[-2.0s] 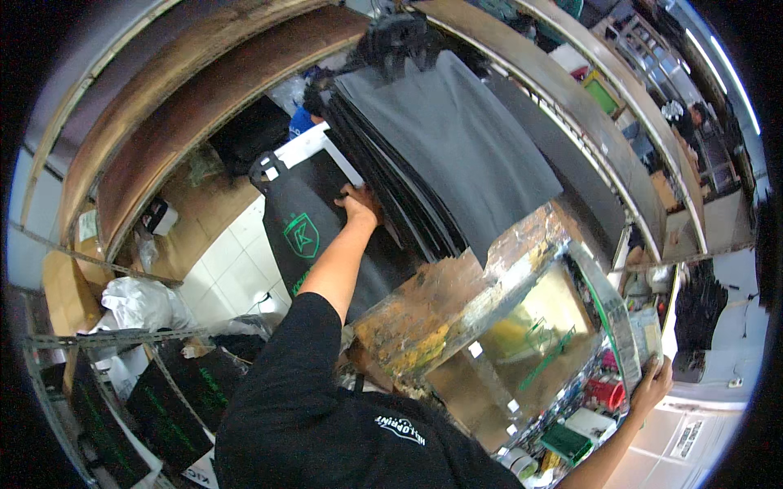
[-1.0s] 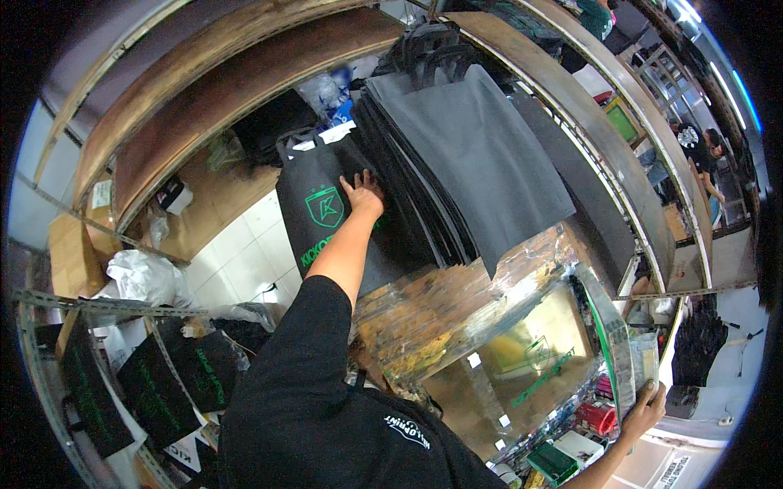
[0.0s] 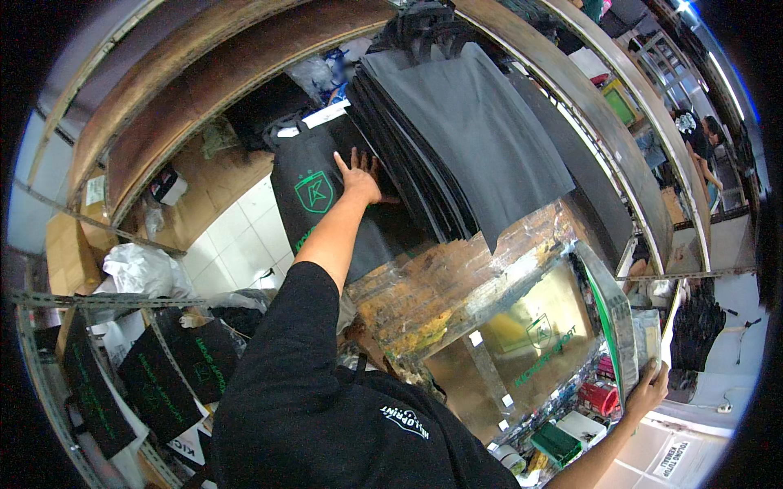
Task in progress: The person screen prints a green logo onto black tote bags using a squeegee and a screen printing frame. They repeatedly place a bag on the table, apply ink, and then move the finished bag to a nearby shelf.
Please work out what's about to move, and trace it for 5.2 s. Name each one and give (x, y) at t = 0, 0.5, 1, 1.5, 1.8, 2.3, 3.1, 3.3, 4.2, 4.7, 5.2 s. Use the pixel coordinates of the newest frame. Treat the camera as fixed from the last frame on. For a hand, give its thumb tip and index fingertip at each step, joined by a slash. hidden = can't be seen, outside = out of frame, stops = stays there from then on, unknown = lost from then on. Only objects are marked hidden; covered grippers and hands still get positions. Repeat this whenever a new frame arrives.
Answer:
black tote bag with green logo: (471, 137) (471, 137) (471, 137) (471, 137) (484, 168) (512, 286) (529, 321) (527, 314) (516, 262) stops
screen printing frame: (609, 315) (611, 314) (608, 311) (602, 300) (604, 303) (610, 314) (611, 310) (611, 310) (601, 318) (558, 334) (548, 339)
wooden squeegee: (646, 339) (648, 339) (644, 336) (644, 328) (648, 327) (654, 336) (653, 333) (653, 333) (639, 334) (550, 357) (531, 361)
left hand: (393, 201)/(373, 157) (394, 197)/(376, 159) (372, 198)/(354, 167) (479, 240)/(499, 219) (486, 265)/(493, 259) (509, 366)/(518, 362) (488, 411)/(511, 377) unknown
right hand: (655, 363)/(660, 360) (656, 363)/(661, 362) (654, 362)/(660, 360) (653, 353)/(662, 352) (653, 351)/(659, 355) (656, 346)/(658, 352) (655, 342)/(661, 342) (654, 343)/(660, 342) (643, 349)/(649, 353) (544, 383)/(568, 373) (528, 386)/(550, 375)

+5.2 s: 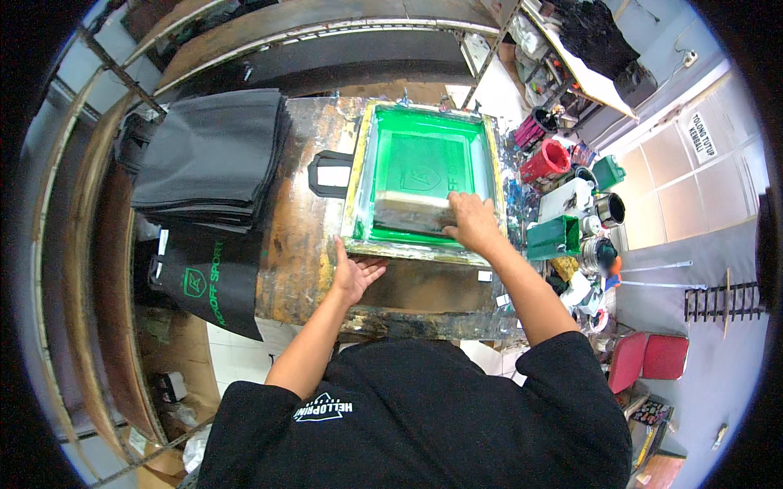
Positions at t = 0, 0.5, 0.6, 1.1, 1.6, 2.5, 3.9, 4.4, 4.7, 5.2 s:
screen printing frame: (425, 181) (425, 180) (425, 179) (424, 183) (426, 181) (426, 181) (426, 181) (427, 187) (428, 187) (435, 167)
wooden squeegee: (422, 213) (422, 198) (423, 177) (419, 123) (422, 124) (421, 131) (418, 245) (420, 254) (420, 251) (433, 191)
left hand: (334, 237)/(367, 245) (340, 242)/(363, 255) (338, 244)/(361, 258) (335, 250)/(357, 264) (349, 246)/(365, 297) (404, 137)/(385, 127) (393, 254)/(382, 236) (365, 270)/(342, 235) (364, 269)/(341, 235) (367, 217)/(338, 188)
right hand: (449, 230)/(453, 202) (445, 210)/(442, 189) (445, 189)/(442, 168) (435, 132)/(434, 109) (444, 131)/(441, 117) (451, 143)/(452, 134) (454, 260)/(451, 241) (444, 270)/(435, 253) (446, 265)/(438, 246) (464, 205)/(467, 178)

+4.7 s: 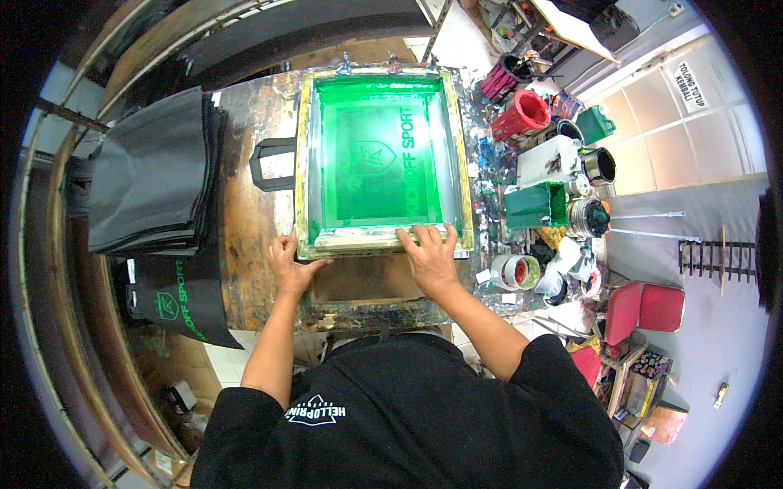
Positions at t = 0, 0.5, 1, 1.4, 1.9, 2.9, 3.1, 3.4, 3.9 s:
black tote bag with green logo: (275, 165) (275, 165) (275, 165) (381, 167) (382, 159) (363, 227) (359, 227) (278, 202) (135, 177)
screen printing frame: (383, 161) (383, 143) (384, 100) (359, 85) (373, 78) (366, 74) (353, 79) (354, 74) (372, 82)
wooden squeegee: (382, 238) (376, 182) (367, 57) (353, 44) (367, 38) (359, 40) (344, 43) (354, 42) (361, 53)
left hand: (327, 262)/(296, 229) (308, 219)/(273, 189) (282, 180)/(257, 171) (328, 225)/(295, 216) (332, 193)/(322, 189) (305, 288)/(294, 274) (273, 255)/(266, 241) (144, 189)/(149, 176) (69, 247)/(67, 238)
right hand: (413, 250)/(401, 231) (418, 192)/(419, 158) (384, 61)/(426, 36) (411, 45)/(442, 18) (431, 35)/(452, 15) (417, 36)/(444, 23) (401, 40)/(434, 23) (407, 40)/(442, 25) (417, 51)/(449, 33)

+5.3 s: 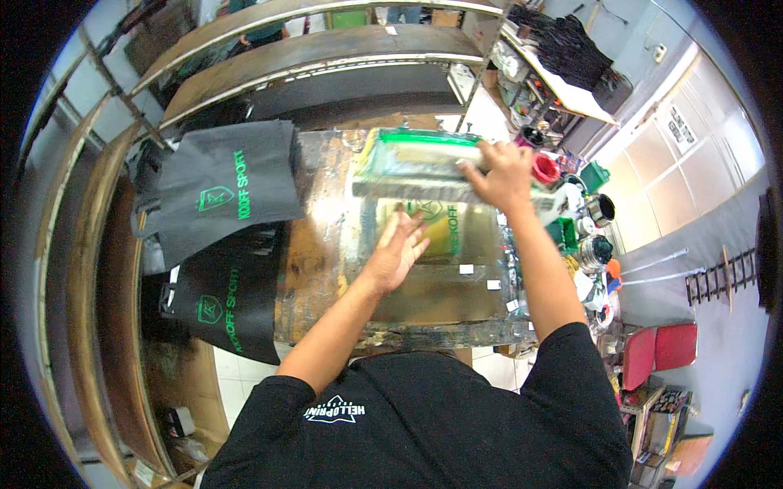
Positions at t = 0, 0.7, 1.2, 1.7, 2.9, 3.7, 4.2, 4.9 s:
black tote bag with green logo: (226, 193) (226, 193) (226, 193) (226, 193) (215, 195) (129, 416) (210, 476) (203, 456)
screen printing frame: (440, 169) (518, 205) (525, 206) (471, 203) (286, 310) stops
wooden squeegee: (438, 159) (431, 258) (431, 258) (431, 258) (431, 258) hidden hidden hidden
roll of clear tape: hidden (545, 296) (507, 298) hidden (457, 310) hidden hidden hidden
left hand: (402, 220)/(401, 209) (397, 251)/(392, 255) (400, 248)/(393, 251) (403, 257)/(387, 270) (184, 234)/(188, 241) (74, 390)/(67, 364) outside/(153, 479) outside
right hand: (460, 166)/(481, 148) (519, 303)/(531, 288) (496, 320)/(493, 306) (472, 311)/(471, 298) (396, 357)/(396, 352) (202, 280)/(201, 276) (184, 380)/(184, 386) (173, 372)/(167, 366)

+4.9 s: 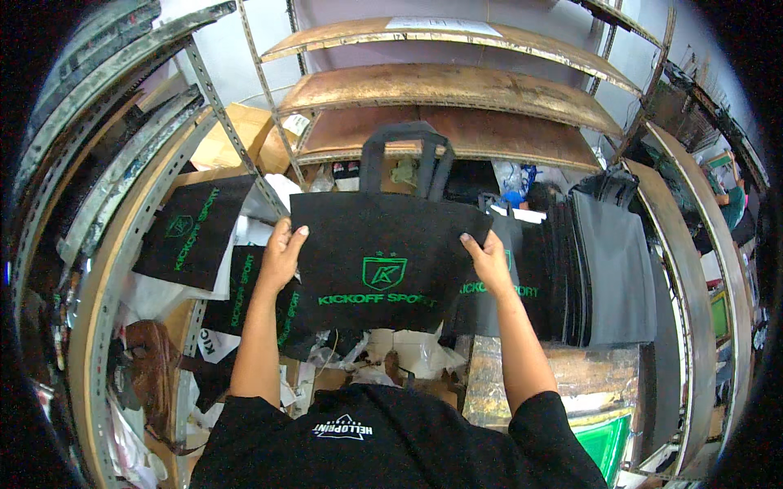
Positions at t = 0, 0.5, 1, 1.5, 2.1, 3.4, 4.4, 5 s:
black tote bag with green logo: (511, 279) (511, 279) (511, 279) (511, 279) (511, 279) (511, 279) (511, 279) (494, 279)
black tote bag with green logo: (382, 263) (415, 210) (397, 146) (357, 87) (335, 46) (320, 30) stops
left hand: (307, 227)/(309, 221) (340, 177)/(342, 173) (338, 119)/(340, 119) (296, 76)/(298, 75) (264, 26)/(252, 30) (307, 47)/(303, 46) (369, 87)/(365, 80) (457, 248)/(446, 261)
right hand: (466, 236)/(467, 226) (491, 195)/(494, 184) (472, 143)/(481, 133) (421, 60)/(421, 52) (367, 7)/(366, 3) (357, 5)/(358, 4) (467, 147)/(473, 142) (532, 244)/(535, 241)

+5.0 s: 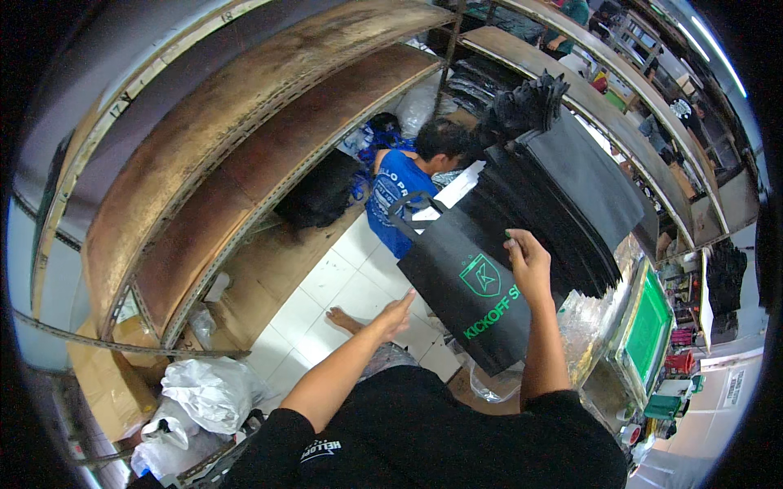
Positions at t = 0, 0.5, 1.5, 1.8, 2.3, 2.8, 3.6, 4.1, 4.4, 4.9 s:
black tote bag with green logo: (477, 287) (477, 286) (153, 181) (137, 161) (128, 110) (107, 107) (98, 121) (101, 118) (99, 119) (82, 122)
left hand: (410, 291)/(402, 303) (419, 279)/(422, 280) unknown
right hand: (514, 243)/(511, 234) (559, 276)/(558, 268) (261, 111)/(245, 113) (227, 59)/(219, 65) (162, 25)/(164, 30) (155, 34)/(153, 36) (146, 52)/(151, 51) (160, 54)/(162, 51) (162, 58)/(161, 54) (141, 50)/(141, 46)

